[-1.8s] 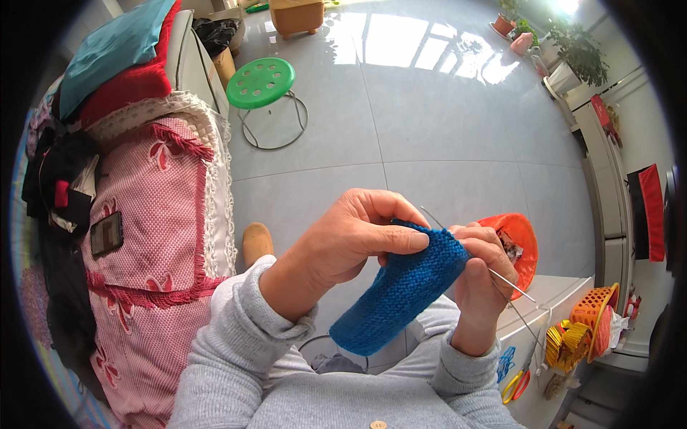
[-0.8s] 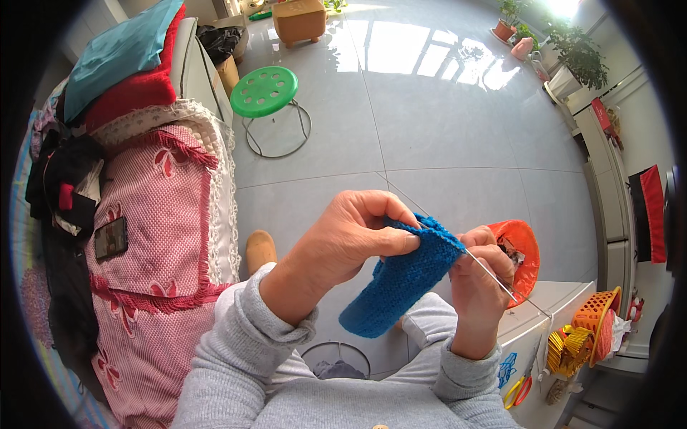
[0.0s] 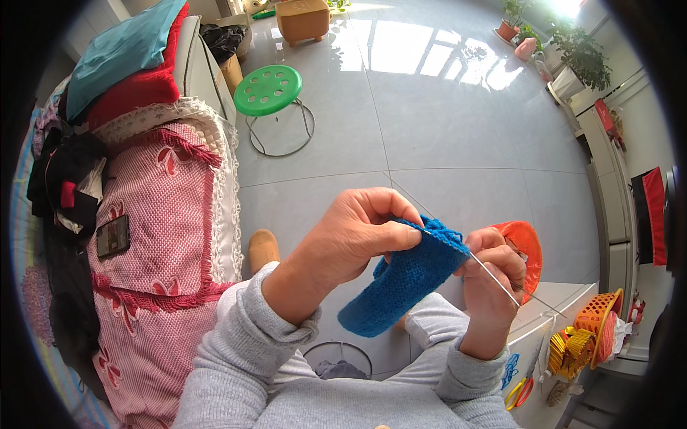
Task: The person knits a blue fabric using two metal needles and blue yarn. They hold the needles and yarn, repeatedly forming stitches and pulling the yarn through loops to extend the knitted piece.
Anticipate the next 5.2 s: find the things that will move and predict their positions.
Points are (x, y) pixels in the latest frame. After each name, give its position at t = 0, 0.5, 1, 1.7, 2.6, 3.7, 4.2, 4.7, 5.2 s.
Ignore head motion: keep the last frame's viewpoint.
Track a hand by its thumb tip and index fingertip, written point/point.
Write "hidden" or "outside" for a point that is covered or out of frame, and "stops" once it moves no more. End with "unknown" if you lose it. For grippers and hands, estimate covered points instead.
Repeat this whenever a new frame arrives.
blue knitted piece: (408, 276) (408, 274) (412, 270) (411, 272) (411, 271) (413, 273) (414, 263) (420, 257) (421, 249)
metal knitting needle: (474, 256) (472, 261) (474, 258) (472, 257) (471, 257) (474, 254) (468, 252) (460, 259) (450, 261)
metal knitting needle: (469, 245) (465, 247) (465, 243) (466, 245) (465, 245) (467, 246) (461, 239) (457, 233) (444, 222)
left hand: (416, 236)/(418, 225) (418, 235)/(421, 224) (419, 233)/(421, 222) (418, 229)/(420, 220) (417, 227)/(419, 220) (416, 227)/(420, 221) (415, 224)/(420, 216) stops
right hand: (485, 268)/(472, 264) (482, 272)/(472, 272) (480, 270)/(473, 269) (480, 268)/(471, 267) (478, 269)/(470, 269) (481, 267)/(472, 268) (465, 267)/(464, 264) (451, 269)/(458, 262) (436, 270)/(447, 262)

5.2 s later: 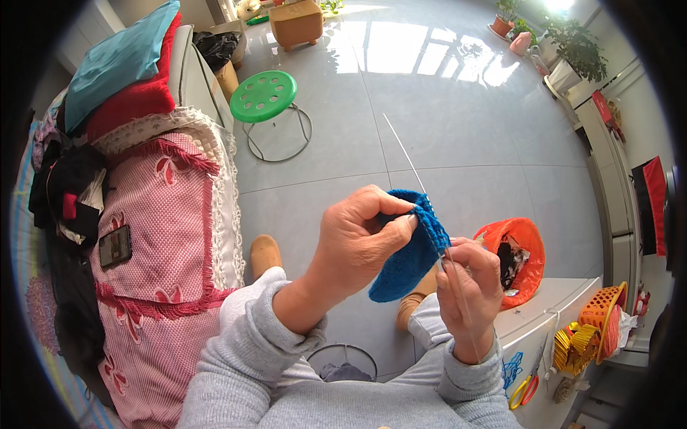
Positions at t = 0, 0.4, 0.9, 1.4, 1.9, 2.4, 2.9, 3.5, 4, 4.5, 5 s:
blue knitted piece: (415, 251) (429, 242) (427, 246) (443, 268) (433, 270) (427, 252) (425, 253) (420, 285) (419, 287) (425, 260) (433, 251)
metal knitting needle: (445, 263) (452, 268) (453, 267) (452, 299) (450, 296) (454, 273) (462, 259) (475, 267) (473, 266) (455, 263) (459, 287)
metal knitting needle: (438, 223) (443, 230) (442, 227) (457, 262) (453, 261) (445, 233) (454, 234) (452, 245) (455, 247) (454, 246) (455, 241)
left hand: (411, 224)/(413, 214) (418, 231)/(417, 224) (412, 228)/(419, 216) (431, 262)/(438, 256) (430, 254)/(436, 250) (415, 228)/(418, 214) (409, 232)/(420, 223) (422, 263)/(425, 260) (425, 268)/(429, 266) (424, 272)/(430, 257) (424, 295)/(426, 274)
right hand: (432, 271)/(442, 263) (438, 264)/(444, 263) (432, 265)/(449, 259) (417, 297)/(457, 240) (417, 289)/(455, 230) (437, 263)/(453, 261) (455, 264)/(462, 256) (486, 268)/(472, 268) (484, 262)/(471, 268) (465, 282)/(457, 272) (461, 298)/(458, 293)

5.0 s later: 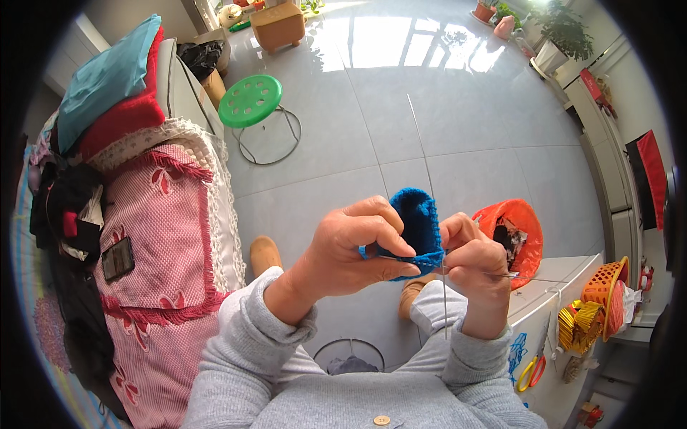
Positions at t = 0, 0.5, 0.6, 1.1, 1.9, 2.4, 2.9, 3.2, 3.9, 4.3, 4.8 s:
blue knitted piece: (416, 234) (409, 268) (406, 272) (392, 274) (390, 267) (392, 265) (396, 269) (396, 266) (398, 275) (396, 271) (399, 268)
metal knitting needle: (447, 268) (455, 254) (456, 250) (454, 247) (450, 251) (449, 251) (451, 244) stops
metal knitting needle: (438, 223) (444, 231) (441, 230) (443, 235) (439, 234) (436, 232) (442, 232) (441, 229) (453, 236) (443, 234) (445, 233)
left hand: (412, 278)/(410, 257) (409, 260)/(402, 242) (404, 260)/(399, 245) (395, 240)/(395, 227) (394, 234)/(394, 224) (396, 231)/(394, 223) (392, 227)/(397, 220) (392, 224)/(396, 217) (385, 211)/(395, 217) stops
right hand: (449, 278)/(445, 274) (466, 265)/(449, 260) (472, 260)/(451, 257) (469, 254)/(444, 252) (458, 266)/(440, 249) (457, 267)/(439, 249) (459, 264)/(443, 247) (455, 257)/(441, 243) (458, 254)/(446, 241) (455, 259)/(442, 245) (458, 253)/(444, 242)

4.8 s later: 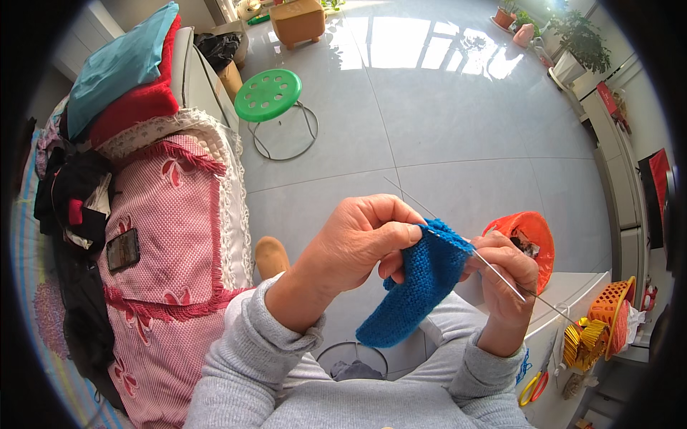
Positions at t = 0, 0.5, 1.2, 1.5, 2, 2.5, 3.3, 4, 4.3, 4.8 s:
blue knitted piece: (423, 283) (424, 268) (428, 276) (428, 275) (428, 282) (432, 282) (429, 274) (432, 258) stops
metal knitting needle: (478, 255) (473, 256) (477, 253) (477, 251) (482, 252) (487, 253) (480, 252) (476, 253) (466, 255) (462, 253)
metal knitting needle: (473, 249) (469, 244) (472, 244) (473, 244) (475, 243) (477, 244) (471, 239) (464, 230) stops
left hand: (415, 226)/(423, 229) (418, 231)/(421, 226) (417, 226)/(422, 224) (417, 227)/(421, 225) (418, 230)/(426, 227) (427, 235)/(428, 228) (422, 230)/(423, 225) (422, 230)/(425, 222) (426, 225)/(426, 219) (421, 223)/(424, 219)
right hand: (482, 270)/(471, 258) (472, 268)/(465, 257) (479, 270)/(470, 261) (478, 266)/(469, 256) (475, 263)/(473, 257) (476, 270)/(477, 259) (481, 268)/(474, 261) (474, 269)/(471, 258) (463, 269)/(465, 258) (466, 269)/(465, 257)

